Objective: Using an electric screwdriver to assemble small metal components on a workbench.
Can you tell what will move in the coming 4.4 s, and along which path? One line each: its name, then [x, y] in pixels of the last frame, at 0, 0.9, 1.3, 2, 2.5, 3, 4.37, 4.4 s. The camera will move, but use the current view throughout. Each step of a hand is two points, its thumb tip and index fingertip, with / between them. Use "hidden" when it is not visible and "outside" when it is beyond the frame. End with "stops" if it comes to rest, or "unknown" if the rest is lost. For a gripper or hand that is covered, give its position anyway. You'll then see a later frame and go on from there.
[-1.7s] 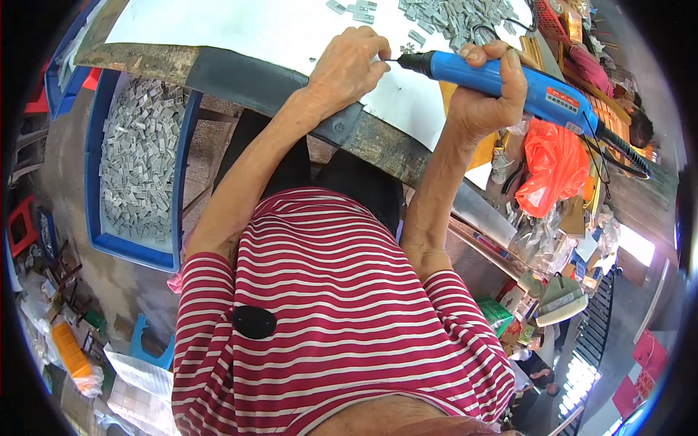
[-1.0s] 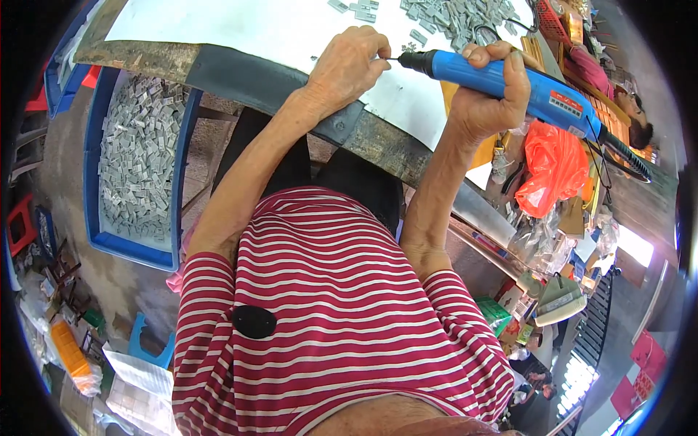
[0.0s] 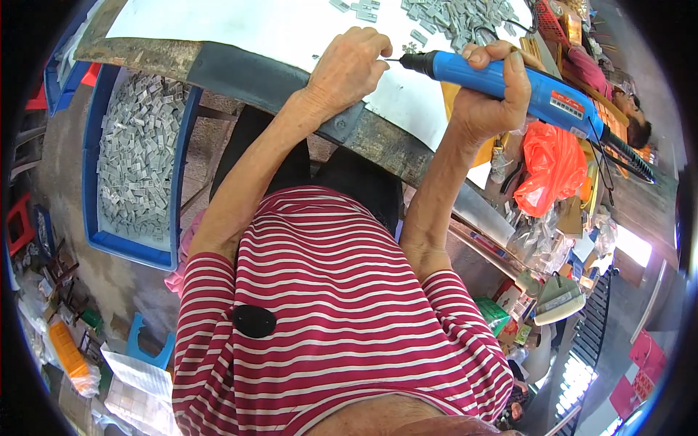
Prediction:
blue electric screwdriver: [516, 85] [522, 89] [527, 98] [525, 95] [516, 80] [488, 42] [479, 35] [479, 35]
small gray metal plate: [366, 16] [366, 16] [370, 19] [355, 32] [355, 39] [350, 50] hidden hidden
left hand: [384, 63]/[382, 53] [379, 61]/[383, 51] [353, 22]/[370, 13] [344, 28]/[356, 18] [348, 33]/[354, 24] [348, 51]/[346, 41] [355, 51]/[346, 43] [355, 51]/[346, 43]
right hand: [512, 59]/[515, 50] [521, 65]/[529, 56] [527, 76]/[534, 67] [523, 73]/[532, 63] [509, 52]/[512, 42] [474, 12]/[477, 3] [468, 4]/outside [467, 4]/outside

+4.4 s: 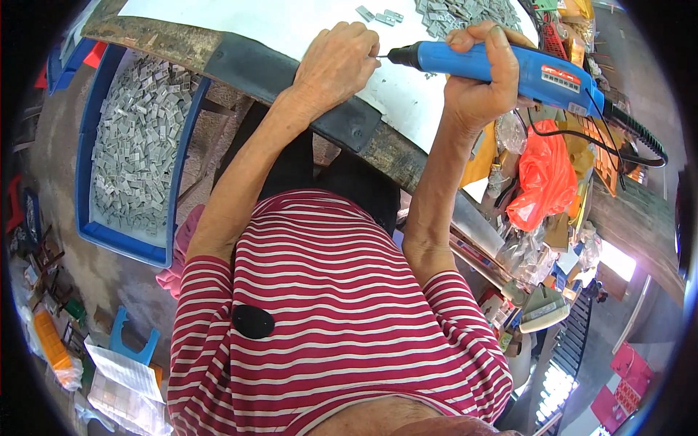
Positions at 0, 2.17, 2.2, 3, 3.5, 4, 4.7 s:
blue electric screwdriver: [504, 68] [493, 58] [492, 58] [482, 49] [480, 45] [472, 44] [471, 52]
right hand: [499, 38]/[511, 30] [475, 26]/[481, 22] [474, 26]/[480, 22] [439, 21]/[446, 9] [465, 23]/[482, 14] [433, 20]/[452, 5] [418, 35]/[454, 17]

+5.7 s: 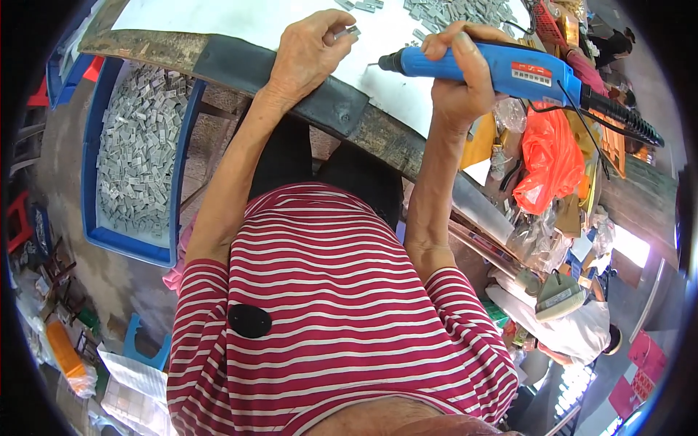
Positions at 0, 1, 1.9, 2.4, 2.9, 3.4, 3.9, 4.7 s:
blue electric screwdriver: [486, 68] [491, 68] [510, 80] [505, 75] [501, 73] [502, 74] [495, 75] [516, 81]
small gray metal plate: [347, 33] [119, 124] hidden hidden hidden hidden hidden hidden
left hand: [355, 39]/[351, 24] [125, 129]/[120, 121] [361, 63]/[353, 52] [361, 63]/[353, 54] [361, 65]/[353, 55] [359, 65]/[353, 56] [357, 68]/[355, 62] [365, 71]/[364, 52]
right hand: [465, 41]/[472, 27] [491, 47]/[494, 35] [520, 65]/[524, 46] [512, 60]/[516, 44] [506, 58]/[512, 43] [506, 58]/[508, 43] [493, 49]/[496, 37] [519, 64]/[530, 46]

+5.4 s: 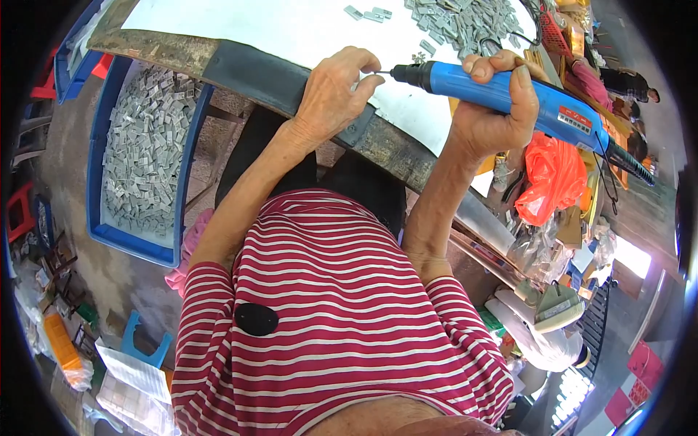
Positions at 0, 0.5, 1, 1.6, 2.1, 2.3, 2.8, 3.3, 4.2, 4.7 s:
blue electric screwdriver: [516, 94] [514, 93] [509, 94] [505, 85] [509, 82] [513, 84] [514, 81] [532, 102] [524, 111] [519, 90]
small gray metal plate: [373, 16] [373, 16] [373, 16] [373, 16] [373, 16] [373, 16] [373, 16] [379, 17] [381, 26] [371, 64]
left hand: [379, 79]/[374, 67] [375, 79]/[371, 70] [376, 83]/[372, 74] [373, 83]/[372, 78] [373, 83]/[371, 74] [374, 82]/[372, 72] [373, 79]/[372, 67] [370, 32]/[374, 23] [370, 25]/[372, 17] [361, 61]/[363, 54]
right hand: [521, 77]/[527, 62] [516, 76]/[522, 61] [511, 70]/[513, 55] [498, 67]/[504, 40] [508, 61]/[511, 41] [512, 63]/[514, 44] [511, 59]/[514, 42] [531, 82]/[534, 64] [516, 84]/[523, 76] [511, 62]/[514, 54]

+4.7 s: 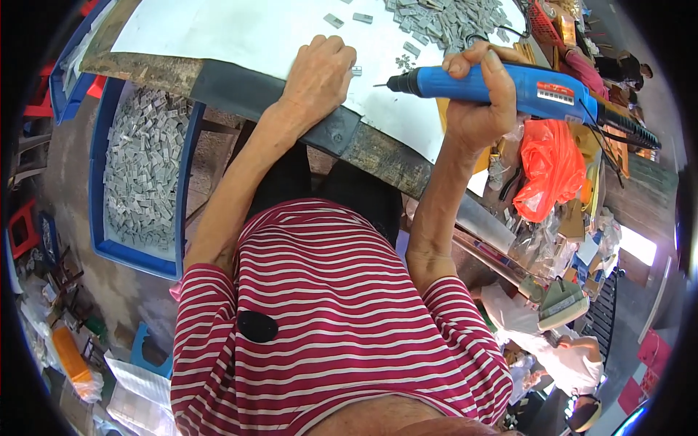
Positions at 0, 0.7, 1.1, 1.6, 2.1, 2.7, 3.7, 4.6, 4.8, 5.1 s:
blue electric screwdriver: [504, 88] [458, 40] [451, 39] [434, 38] [433, 29] [487, 50] [509, 88] [495, 81] [488, 77] [501, 87]
small gray metal plate: [356, 72] [358, 74] [358, 74] [357, 74] [357, 75] [357, 76] [353, 75] [134, 153] hidden hidden
left hand: [347, 69]/[348, 62] [351, 70]/[351, 64] [351, 70]/[351, 65] [350, 72]/[349, 66] [351, 74]/[352, 68] [356, 76]/[352, 68] [351, 77]/[353, 68] [134, 157]/[129, 147] [167, 128]/[165, 118] [353, 86]/[343, 62]
right hand: [493, 60]/[497, 50] [426, 12]/[428, 6] [416, 15]/[418, 8] [404, 15]/[426, 3] [392, 14]/[405, 2] [453, 27]/[472, 6] [496, 62]/[505, 54] [482, 53]/[485, 40] [485, 54]/[489, 45] [508, 74]/[512, 51]

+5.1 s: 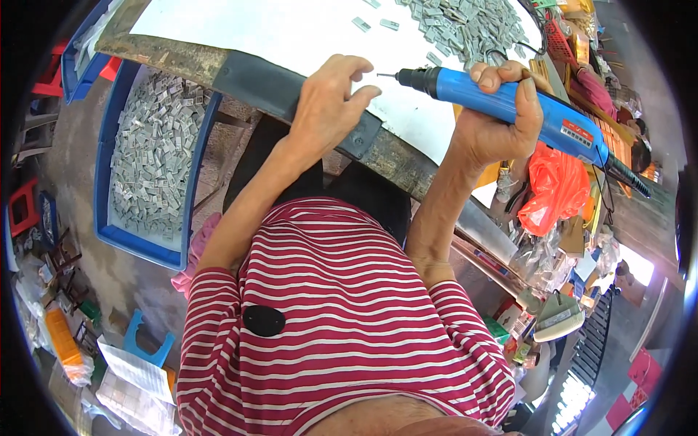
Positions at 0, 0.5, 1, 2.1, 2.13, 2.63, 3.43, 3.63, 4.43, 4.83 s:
blue electric screwdriver: [520, 106] [515, 105] [511, 102] [509, 99] [509, 99] [512, 97] [524, 111] [523, 109] [485, 59] [479, 54]
small gray metal plate: [361, 24] [361, 24] [361, 24] [361, 24] [361, 24] [361, 24] [364, 27] [364, 44] [370, 77] [371, 76]
left hand: [377, 90]/[369, 66] [378, 83]/[368, 74] [376, 83]/[368, 75] [375, 91]/[373, 82] [375, 91]/[373, 82] [379, 92]/[376, 77] [358, 24]/[364, 16] [356, 41]/[360, 35] [362, 75]/[362, 67] [363, 74]/[363, 67]
right hand: [529, 94]/[533, 73] [520, 91]/[528, 73] [516, 84]/[524, 69] [508, 78]/[515, 60] [508, 78]/[515, 60] [513, 76]/[516, 61] [521, 90]/[527, 70] [519, 87]/[524, 72] [460, 31]/[465, 24] [449, 25]/[456, 18]

